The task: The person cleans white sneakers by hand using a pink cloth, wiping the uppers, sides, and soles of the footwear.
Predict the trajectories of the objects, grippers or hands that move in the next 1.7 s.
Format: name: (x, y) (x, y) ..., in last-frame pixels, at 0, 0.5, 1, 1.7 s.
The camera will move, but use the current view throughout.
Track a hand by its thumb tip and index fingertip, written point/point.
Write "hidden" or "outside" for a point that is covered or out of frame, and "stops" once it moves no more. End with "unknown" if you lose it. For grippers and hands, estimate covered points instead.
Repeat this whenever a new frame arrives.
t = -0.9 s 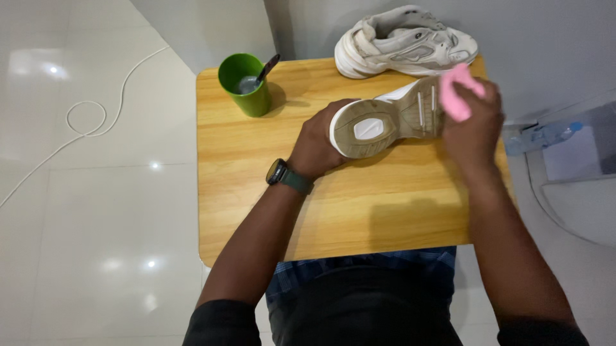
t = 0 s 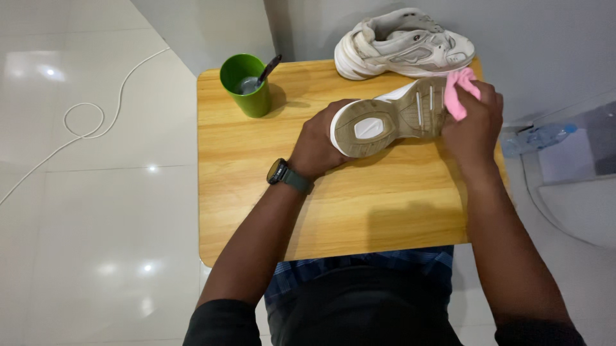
pink cloth: (459, 90) (460, 95) (449, 111) (446, 107)
right hand: (452, 119)/(451, 94) (450, 122)/(453, 94) (435, 138)/(435, 111) (438, 127)/(431, 110)

